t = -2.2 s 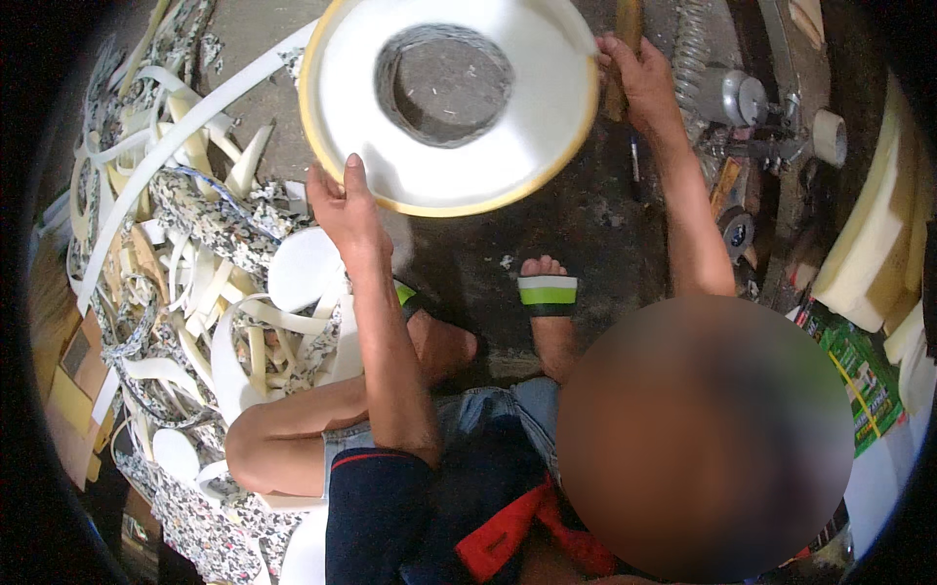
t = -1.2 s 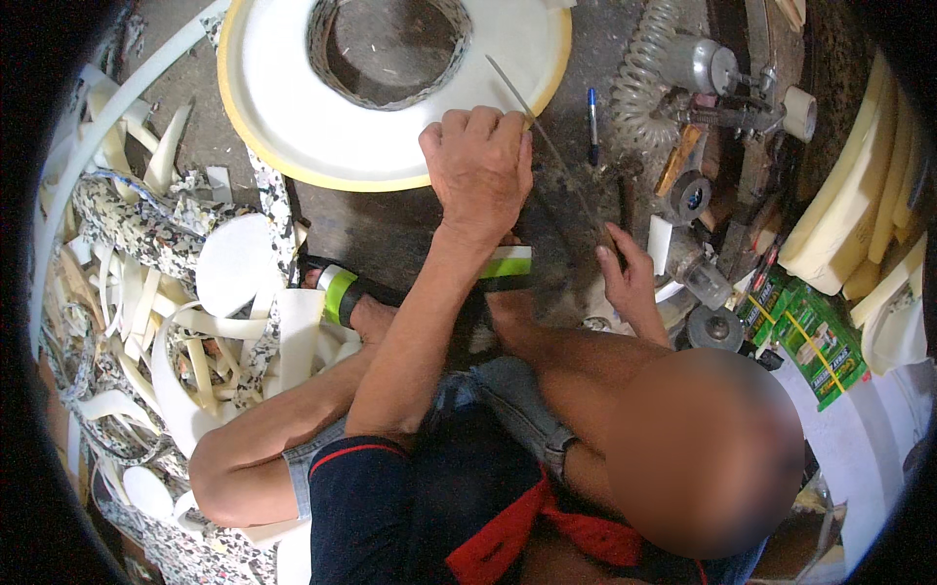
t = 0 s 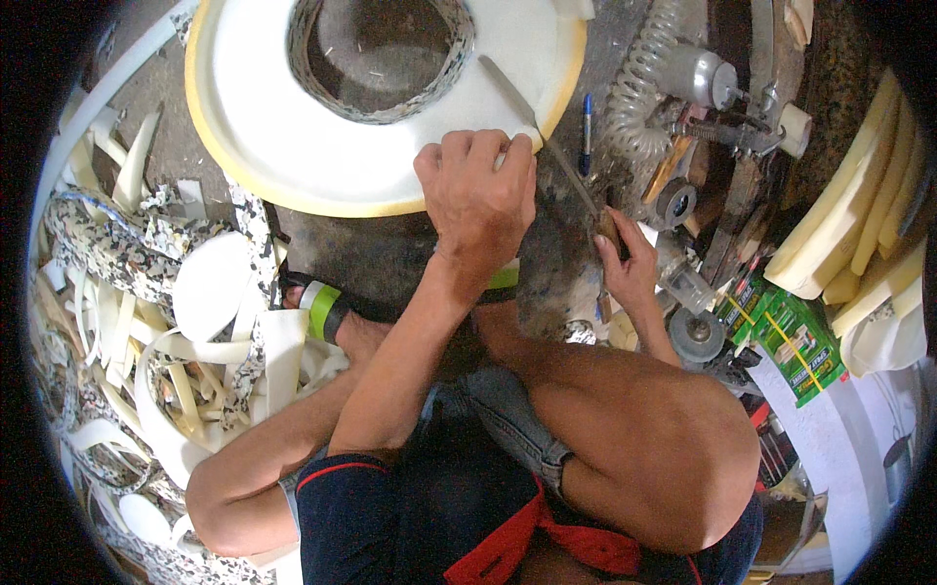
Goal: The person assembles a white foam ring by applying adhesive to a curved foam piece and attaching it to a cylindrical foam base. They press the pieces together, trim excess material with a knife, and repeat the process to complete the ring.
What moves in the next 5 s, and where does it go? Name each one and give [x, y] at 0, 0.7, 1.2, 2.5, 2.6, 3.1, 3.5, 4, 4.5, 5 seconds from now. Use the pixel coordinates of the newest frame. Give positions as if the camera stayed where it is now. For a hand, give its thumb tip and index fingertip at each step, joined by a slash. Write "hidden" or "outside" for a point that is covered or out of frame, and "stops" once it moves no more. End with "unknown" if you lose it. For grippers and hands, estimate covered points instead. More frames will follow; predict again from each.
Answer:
white foam ring: [384, 70] [377, 53] [371, 52] [367, 51] [365, 49] [363, 48] [367, 46] [373, 43] stops
long knife with wooden handle: [556, 154] [542, 135] [537, 103] [573, 49] [571, 33] outside outside outside outside outside
long white and yellow foam strip: [249, 183] [226, 161] [222, 160] [200, 116] [197, 109] [196, 117] [196, 125] [203, 138] [193, 113] [216, 133]
left hand: [528, 162]/[525, 145] [557, 135]/[529, 117] [547, 132]/[533, 120] [548, 133]/[532, 122] [546, 134]/[531, 121] [533, 141]/[518, 131] [528, 144]/[511, 134] [529, 175]/[515, 165] [471, 204]/[457, 201] [217, 195]/[247, 180]
right hand: [598, 239]/[609, 210] [571, 220]/[593, 198] [555, 201]/[580, 181] [625, 130]/[641, 106] [630, 115]/[647, 91] [631, 49]/[647, 26] [647, 20]/outside outside outside outside

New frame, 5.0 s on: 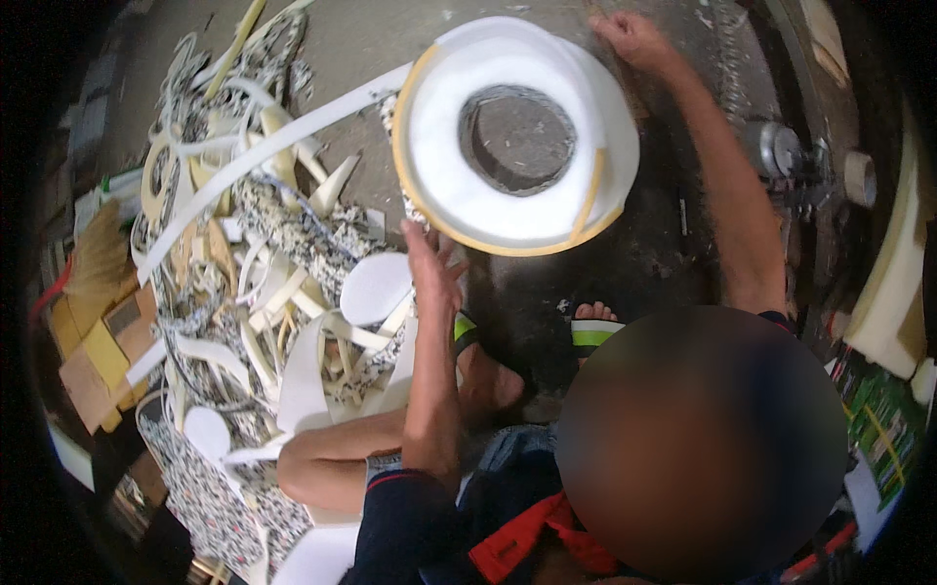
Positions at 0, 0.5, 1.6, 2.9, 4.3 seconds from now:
white foam ring: [517, 139] [514, 149] [500, 134] stops
long knife with wooden handle: [627, 80] [673, 184] [635, 193] [629, 98] hidden
long white and yellow foam strip: [406, 183] [382, 191] [587, 60] [590, 57] [573, 90]
left hand: [403, 221]/[422, 223] [353, 98]/[360, 106] [580, 235]/[567, 218] [588, 252]/[573, 239] [428, 242]/[412, 236]
right hand: [587, 29]/[599, 30] [671, 151]/[658, 159] [660, 274]/[678, 253] [693, 155]/[700, 127] [681, 29]/[688, 34]

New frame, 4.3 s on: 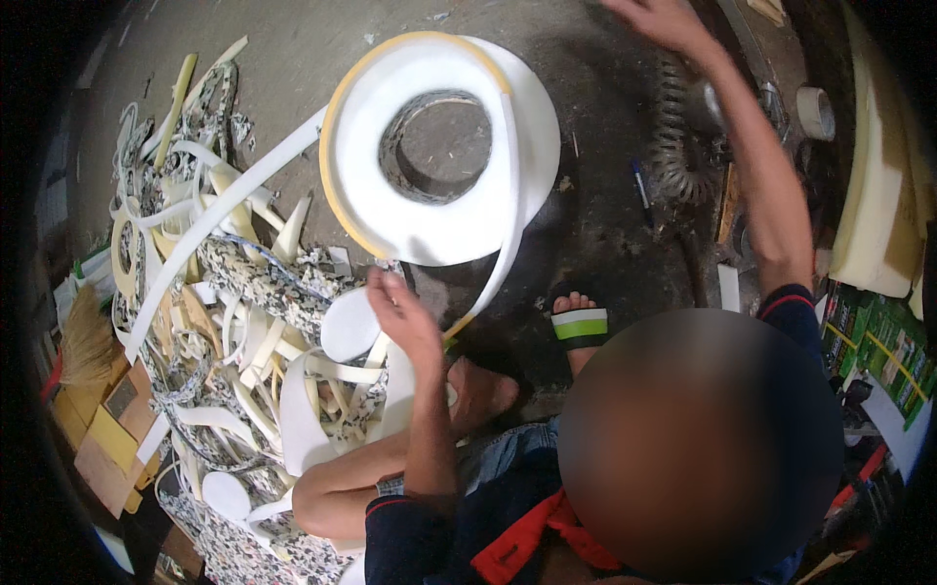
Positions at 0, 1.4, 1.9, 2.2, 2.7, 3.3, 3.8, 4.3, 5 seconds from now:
white foam ring: [439, 148] [457, 157] [457, 156] [455, 156] [456, 158] [456, 158] [456, 159] [456, 158] [468, 157]
long knife with wooden handle: hidden [606, 268] [605, 265] [604, 219] [610, 186] [594, 119] [572, 76] [628, 71] [623, 164]
long white and yellow foam strip: [505, 88] [565, 177] [578, 204] [581, 211] [583, 212] [579, 215] [579, 223] [524, 234] [593, 262]
left hand: [391, 270]/[375, 266] [526, 248]/[509, 238] [563, 267]/[550, 256] [570, 272]/[559, 260] [574, 276]/[560, 264] [577, 277]/[565, 265] [578, 280]/[566, 269] [503, 299]/[488, 277] [352, 193]/[354, 195]
right hand: [603, 3]/[612, 7] [651, 340]/[666, 317] [642, 330]/[657, 306] [628, 294]/[644, 273] [643, 257]/[657, 237] [655, 174]/[662, 149] [649, 112]/[648, 90] [687, 123]/[691, 101] [608, 91]/[606, 106]

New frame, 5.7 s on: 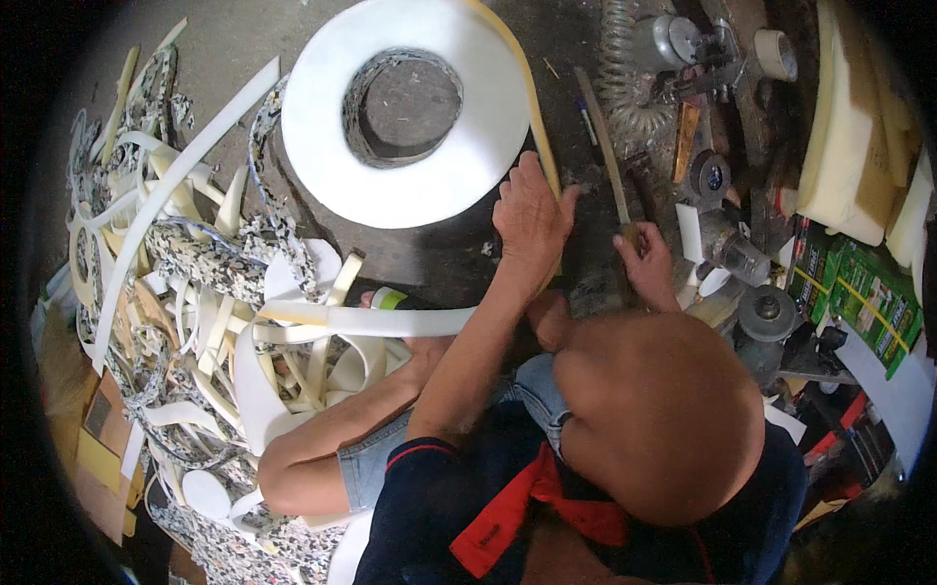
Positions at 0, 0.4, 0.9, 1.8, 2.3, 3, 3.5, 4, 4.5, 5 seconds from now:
white foam ring: [406, 110] [406, 110] [406, 110] [406, 110] [406, 110] [406, 110] [406, 110] [409, 104] [444, 73] [660, 73]
long knife with wooden handle: [609, 161] [578, 209] [564, 146] [546, 64] [527, 32] outside [560, 46] [560, 46] [560, 46] hidden
long white and yellow foam strip: [556, 197] [541, 209] [548, 201] [547, 197] [549, 198] [498, 218] [358, 223] [363, 224] [342, 224] [236, 243]
left hand: [572, 192]/[533, 165] [545, 194]/[539, 173] [550, 196]/[545, 174] [549, 199]/[546, 177] [551, 199]/[546, 182] [498, 222]/[481, 210] [275, 160]/[260, 164] [301, 161]/[294, 150] [263, 132]/[262, 111] [125, 211]/[117, 184]
right hand: [617, 238]/[628, 227] [617, 267]/[629, 246] [605, 213]/[617, 193] [611, 114]/[618, 93] [598, 66]/[603, 49] [565, 30]/[582, 15] [380, 180]/[383, 114] [325, 177]/[373, 149] outside/[408, 27] [722, 120]/[602, 77]

